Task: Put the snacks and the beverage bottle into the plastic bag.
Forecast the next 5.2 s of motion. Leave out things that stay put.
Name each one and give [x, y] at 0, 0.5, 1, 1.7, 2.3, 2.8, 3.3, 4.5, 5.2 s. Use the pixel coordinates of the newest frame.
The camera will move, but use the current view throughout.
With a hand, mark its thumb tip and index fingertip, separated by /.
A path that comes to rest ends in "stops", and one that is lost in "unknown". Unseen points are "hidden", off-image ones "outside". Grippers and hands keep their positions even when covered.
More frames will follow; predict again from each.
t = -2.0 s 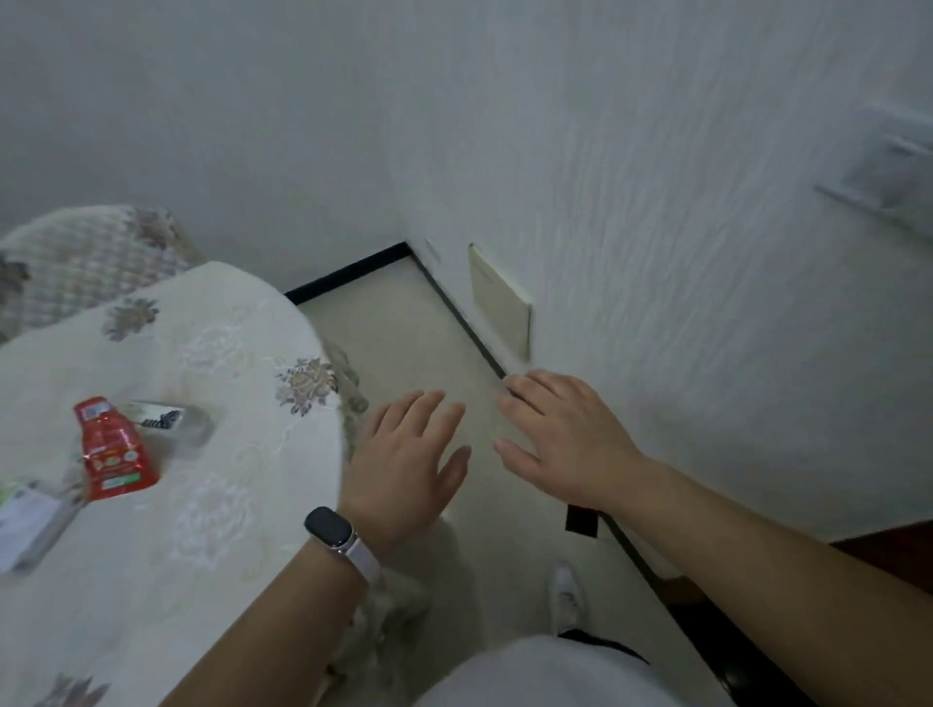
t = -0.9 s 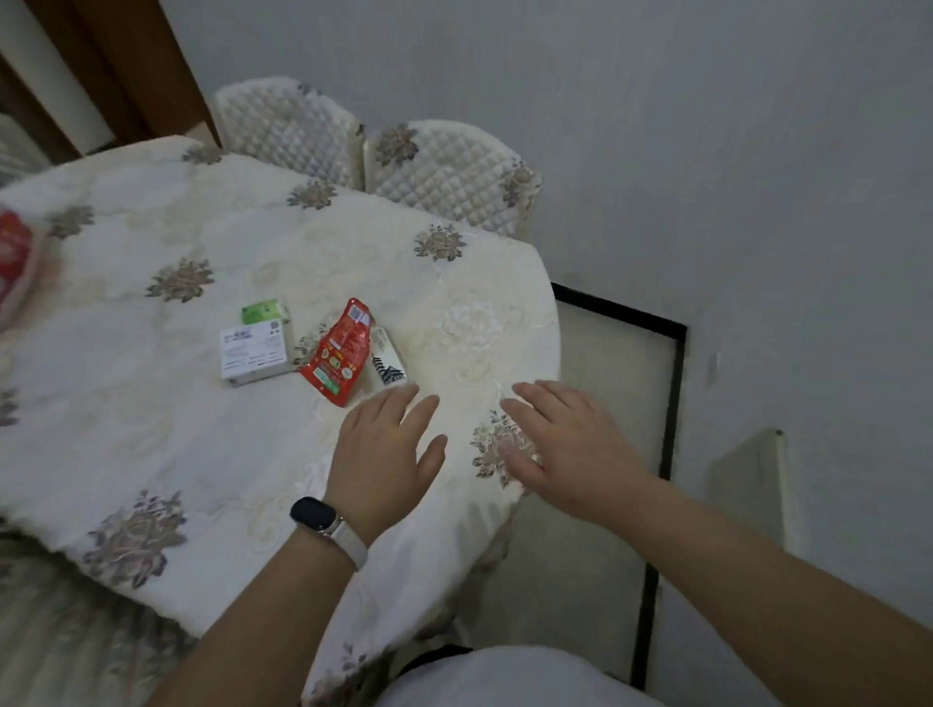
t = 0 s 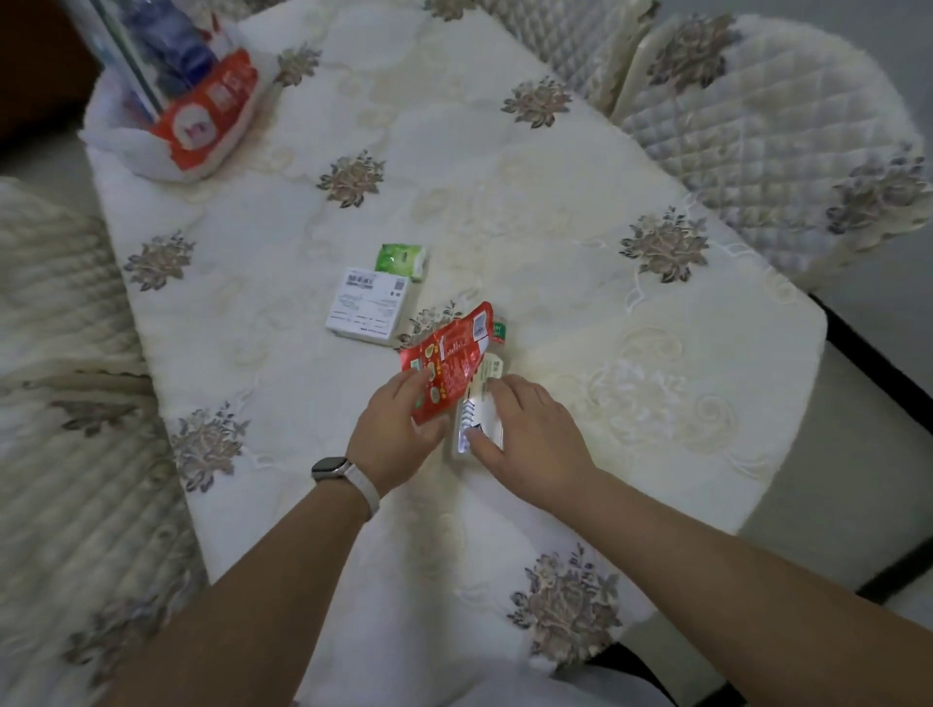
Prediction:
red snack pouch: [448, 360] [450, 352] [397, 375] outside outside outside outside outside outside
clear bottle with green neck label: [478, 401] [481, 398] [484, 389] [148, 640] outside outside outside outside outside
left hand: [448, 418]/[431, 372] [423, 400]/[421, 363] [361, 433]/[369, 426] outside outside outside outside outside outside
right hand: [471, 429]/[493, 386] [454, 404]/[504, 342] [466, 414]/[500, 373] outside outside outside outside outside outside

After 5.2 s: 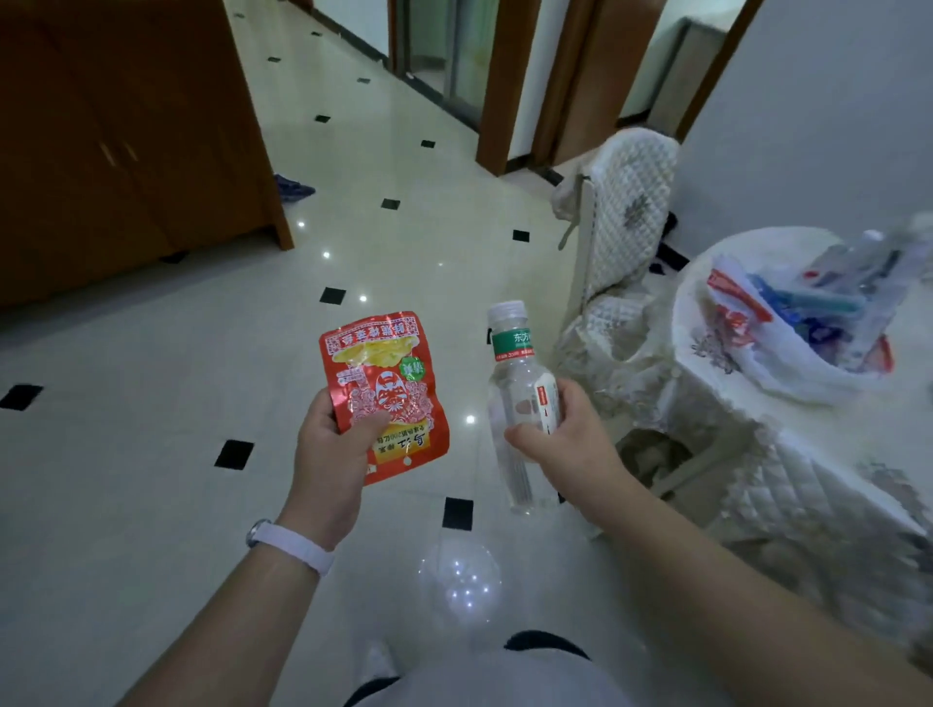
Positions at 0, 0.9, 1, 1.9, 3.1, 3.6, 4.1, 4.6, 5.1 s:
red snack pouch: [385, 394] [630, 236] [657, 232] [772, 214] [786, 298] [781, 291] stops
clear bottle with green neck label: [523, 408] [716, 283] [746, 277] [821, 304] [853, 363] [861, 353] [853, 360] [861, 364] [861, 364]
left hand: [389, 411]/[376, 383] [628, 243]/[629, 225] [655, 234]/[656, 219] [763, 215]/[778, 201] [771, 298]/[780, 298] [762, 318]/[785, 314] [774, 313]/[791, 315] [802, 300]/[817, 308] [798, 308]/[824, 318]
right hand: [506, 427]/[532, 387] [701, 281]/[729, 275] [730, 274]/[759, 270] [804, 289]/[852, 298] [838, 346]/[888, 363] [845, 345]/[893, 348] [835, 351]/[882, 353] [857, 339]/[909, 355] [816, 329]/[860, 351]

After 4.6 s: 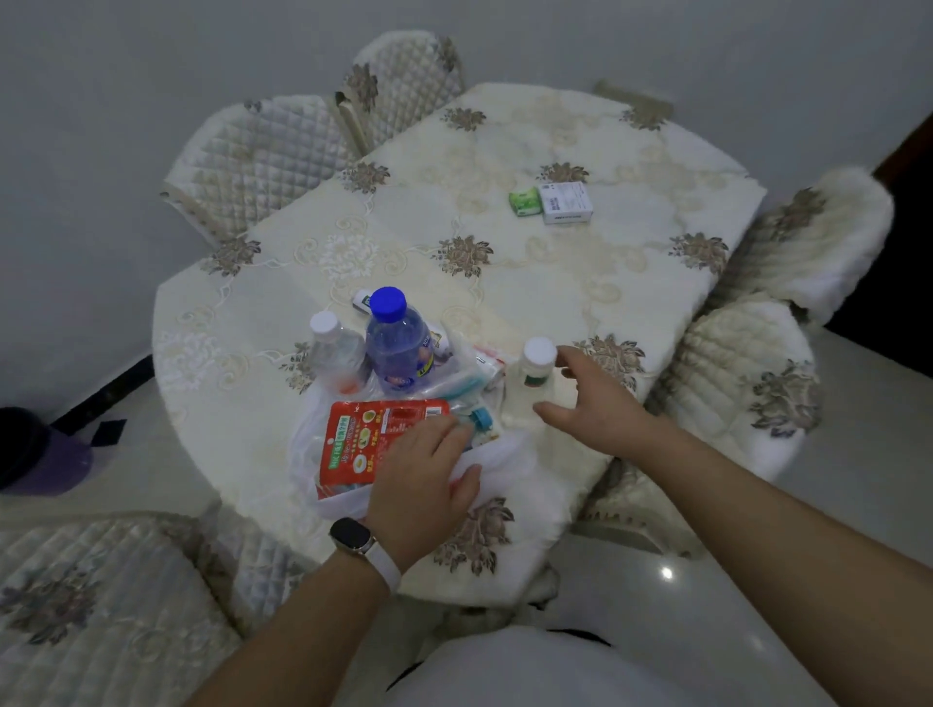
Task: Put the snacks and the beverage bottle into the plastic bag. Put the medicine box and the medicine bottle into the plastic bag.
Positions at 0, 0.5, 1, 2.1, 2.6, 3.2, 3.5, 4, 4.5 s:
left hand: [475, 465]/[468, 433] [534, 505]/[533, 459] [887, 570]/[892, 518] outside outside outside outside/[921, 141] [822, 140]/[789, 136] [791, 126]/[757, 126]
right hand: [534, 405]/[545, 351] [603, 507]/[623, 449] outside outside outside outside outside [877, 117]/[845, 111] [818, 101]/[784, 101]

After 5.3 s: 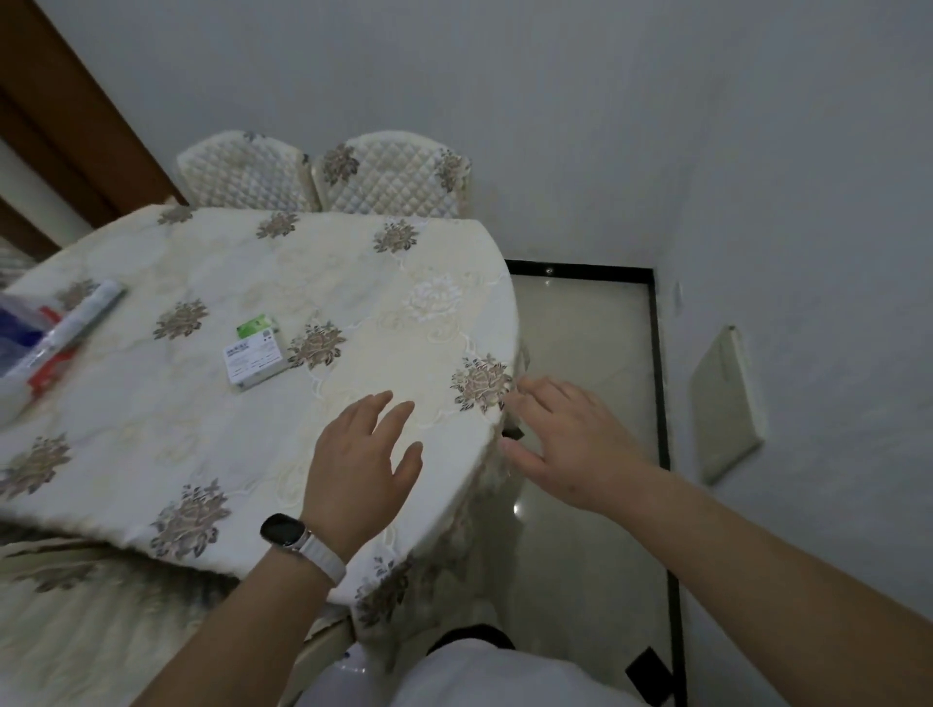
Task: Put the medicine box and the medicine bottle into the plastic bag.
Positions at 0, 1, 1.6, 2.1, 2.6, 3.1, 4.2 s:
white box with barcode: [257, 359] [257, 359] [257, 359] [261, 351] [265, 373] [206, 500] outside
small green packet: [257, 327] [257, 327] [257, 327] [252, 329] [263, 338] [231, 415] outside
left hand: [411, 445]/[401, 412] [332, 332]/[322, 322] [262, 333]/[244, 350] [282, 342]/[216, 358] [264, 369]/[245, 375] [208, 500]/[183, 515] unknown
right hand: [506, 439]/[510, 401] [383, 314]/[381, 298] [287, 303]/[282, 301] [257, 326]/[241, 315] [271, 332]/[269, 332] [243, 409]/[236, 408] outside

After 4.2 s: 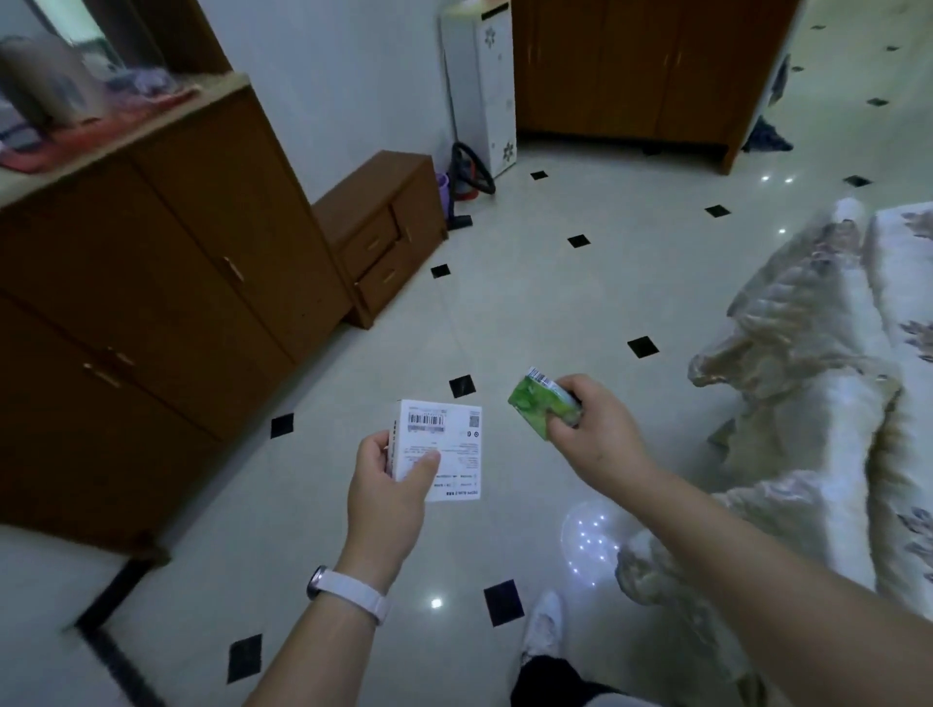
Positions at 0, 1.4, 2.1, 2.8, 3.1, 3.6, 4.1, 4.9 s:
white box with barcode: [439, 450] [605, 146] [805, 112] outside outside outside outside outside
small green packet: [544, 402] [661, 139] [885, 120] outside outside outside outside outside
left hand: [430, 451]/[410, 439] [597, 135]/[593, 125] [802, 96]/[805, 88] outside outside outside outside outside
right hand: [552, 414]/[548, 405] [654, 139]/[658, 130] [880, 112]/[887, 107] outside outside outside outside outside

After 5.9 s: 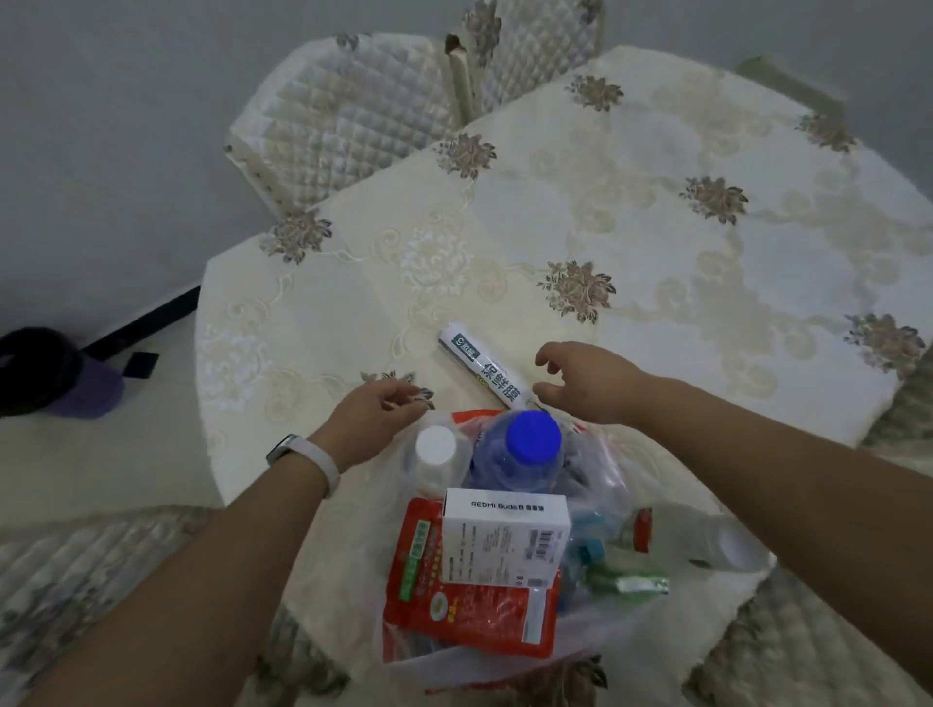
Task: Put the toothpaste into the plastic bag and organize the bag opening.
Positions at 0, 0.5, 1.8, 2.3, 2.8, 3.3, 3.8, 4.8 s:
long white cling film roll: [518, 396] [518, 404] [522, 409] [516, 413] [514, 424] [521, 424] [521, 424] [529, 429]
white and red plastic bag: [510, 554] [517, 559] [519, 516] [521, 503] [522, 514] [525, 519] [524, 520] [512, 522]
left hand: [424, 403]/[422, 392] [465, 429]/[458, 422] [445, 366]/[462, 357] [448, 323]/[447, 338] [440, 359]/[443, 353] [417, 428]/[413, 419] [419, 425]/[405, 427] [392, 361]/[404, 368]
right hand: [533, 384]/[538, 359] [488, 388]/[500, 363] [503, 405]/[493, 382] [494, 409]/[509, 396] [496, 420]/[515, 401] [562, 424]/[570, 426] [577, 406]/[581, 413] [540, 450]/[541, 428]

